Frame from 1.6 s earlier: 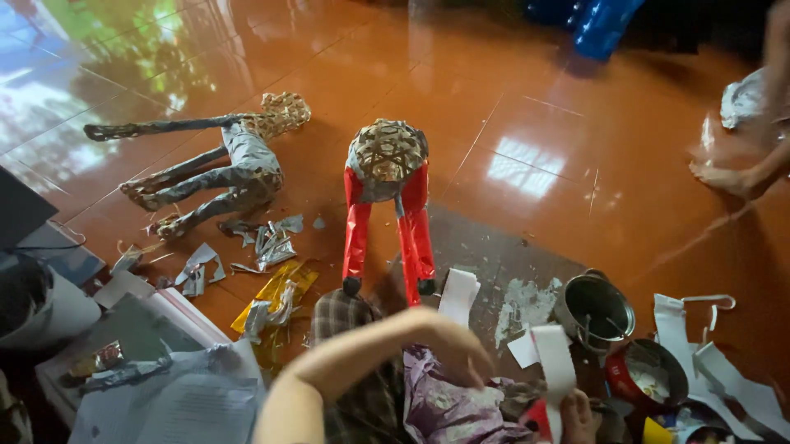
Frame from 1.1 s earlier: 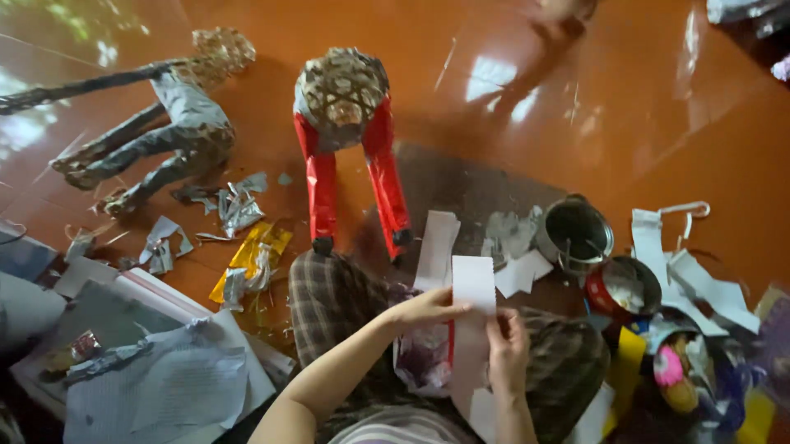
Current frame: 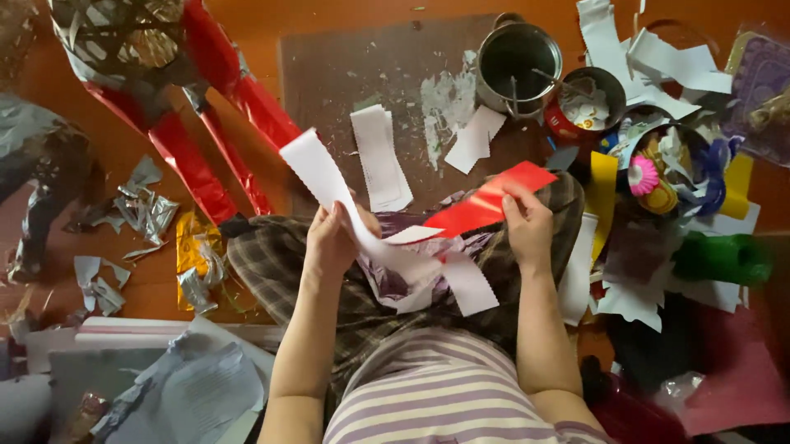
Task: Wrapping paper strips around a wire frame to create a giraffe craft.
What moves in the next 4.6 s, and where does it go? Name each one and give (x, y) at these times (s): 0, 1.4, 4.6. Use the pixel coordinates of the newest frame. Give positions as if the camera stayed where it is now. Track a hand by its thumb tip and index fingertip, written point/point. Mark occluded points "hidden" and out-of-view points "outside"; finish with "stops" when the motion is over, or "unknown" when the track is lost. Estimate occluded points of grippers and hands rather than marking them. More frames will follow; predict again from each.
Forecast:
long white-backed red paper strip: (389, 247) (456, 214) (515, 193)
left hand: (338, 202)/(354, 191) (441, 255)/(436, 257) (212, 103)/(226, 77)
right hand: (505, 200)/(505, 188) (468, 200)/(484, 181) (538, 207)/(529, 184)

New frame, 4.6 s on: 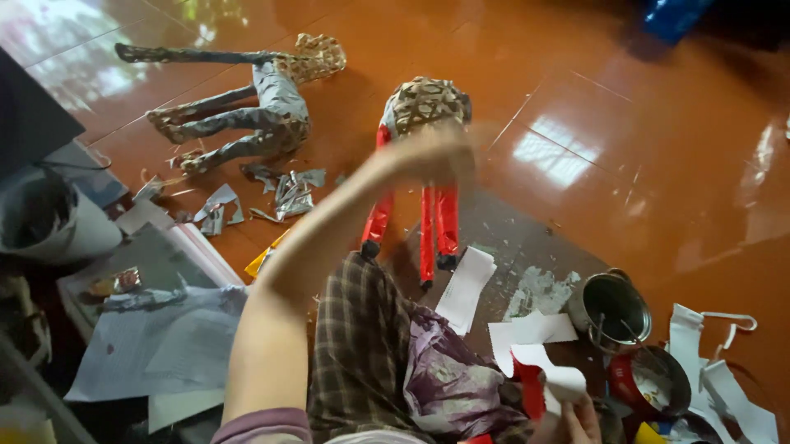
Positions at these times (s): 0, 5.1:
long white-backed red paper strip: (549, 380) (531, 359)
left hand: (461, 176)/(474, 170) (460, 332)/(459, 328)
right hand: (564, 406)/(565, 382) (552, 377)/(553, 363)

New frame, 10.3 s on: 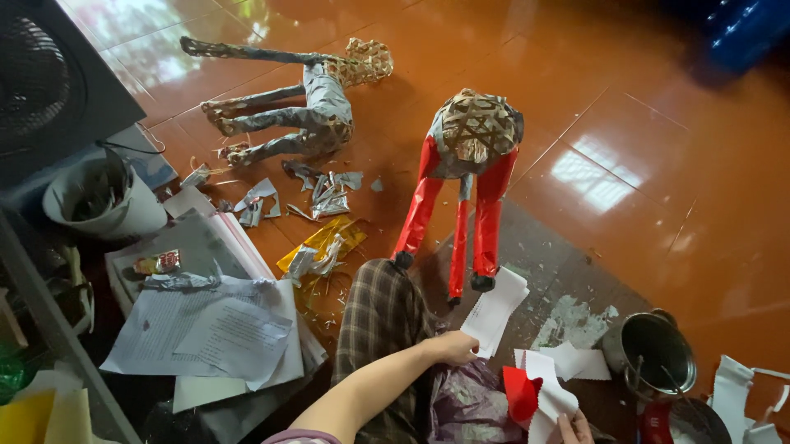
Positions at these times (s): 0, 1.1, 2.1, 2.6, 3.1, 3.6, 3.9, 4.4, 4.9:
long white-backed red paper strip: (543, 392) (520, 387) outside (481, 436) (465, 426) (485, 407) (476, 407) (482, 405) outside
left hand: (473, 357)/(473, 352) (498, 366)/(490, 376) (484, 344)/(477, 335) (478, 383)/(455, 336) (444, 355)/(442, 308) outside outside outside outside
right hand: (563, 416)/(566, 402) (537, 389)/(536, 369) outside outside outside outside outside outside outside

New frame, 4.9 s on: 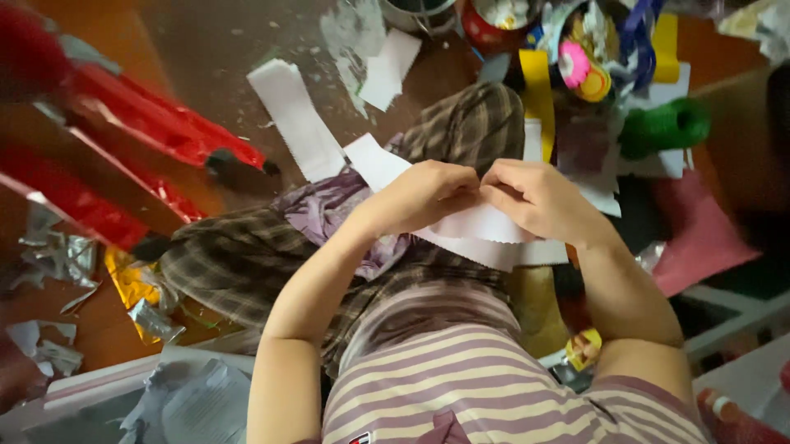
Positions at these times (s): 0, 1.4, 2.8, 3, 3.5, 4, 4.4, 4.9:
long white-backed red paper strip: (444, 228) (435, 212) stops
short white-backed red paper strip: hidden (374, 110) (342, 109) (338, 109) (347, 108) (350, 102) (356, 100) (356, 94)
thin glue brush: hidden hidden (473, 40) (467, 28) (399, 34) (331, 40) (377, 100) (431, 171)
left hand: (474, 200)/(472, 193) (347, 106)/(359, 95) (348, 149)/(341, 146) (349, 150)/(342, 151) (370, 151)/(352, 146) (374, 160)/(365, 149) (366, 153)/(372, 148) (369, 137)/(375, 129)
right hand: (483, 191)/(488, 199) (402, 86)/(392, 56) (482, 61)/(480, 47) (475, 50)/(471, 44) (415, 112)/(394, 98) (376, 75)/(361, 54) (444, 142)/(419, 126) (464, 171)/(455, 167)

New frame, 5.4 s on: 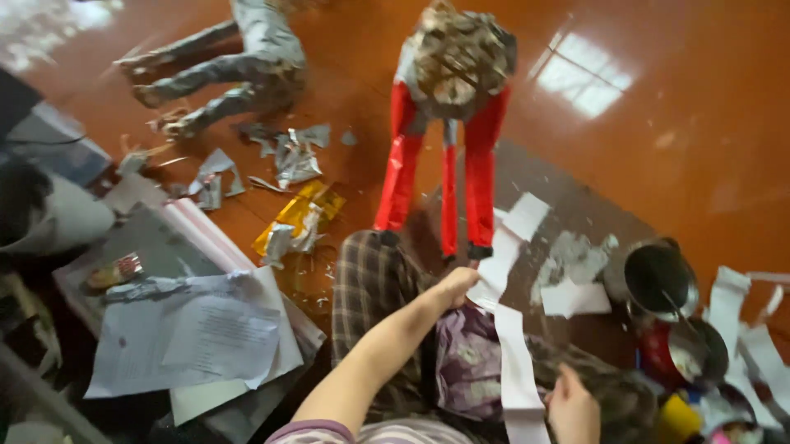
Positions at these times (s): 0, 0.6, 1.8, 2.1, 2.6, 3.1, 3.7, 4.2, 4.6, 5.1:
woven animal frame with red legs: (451, 111) (451, 111) (451, 111) (454, 99) (486, 126) (511, 132) (488, 142) (492, 141) (497, 143) (499, 144)
short white-backed red paper strip: (506, 249) (502, 254) (566, 270) (589, 299) (572, 282) (553, 279) (544, 291) (540, 292) stops
thin glue brush: (530, 297) (546, 233) (713, 296) stops
left hand: (483, 278)/(488, 282) (475, 296)/(478, 295) (509, 248)/(520, 253) (480, 181)/(478, 173) (475, 253)/(470, 225) (485, 264)/(492, 240) (478, 254)/(481, 257) (475, 260)/(477, 259) (478, 262)/(481, 260) (483, 263)/(486, 263)
right hand: (556, 386)/(560, 366) (532, 273)/(527, 258) (577, 314)/(573, 309) (610, 333)/(607, 326) (589, 294)/(583, 290) (572, 287)/(563, 283) (573, 299)/(564, 295) (571, 301)/(562, 299) (575, 302)/(567, 297) (570, 304)/(562, 301)

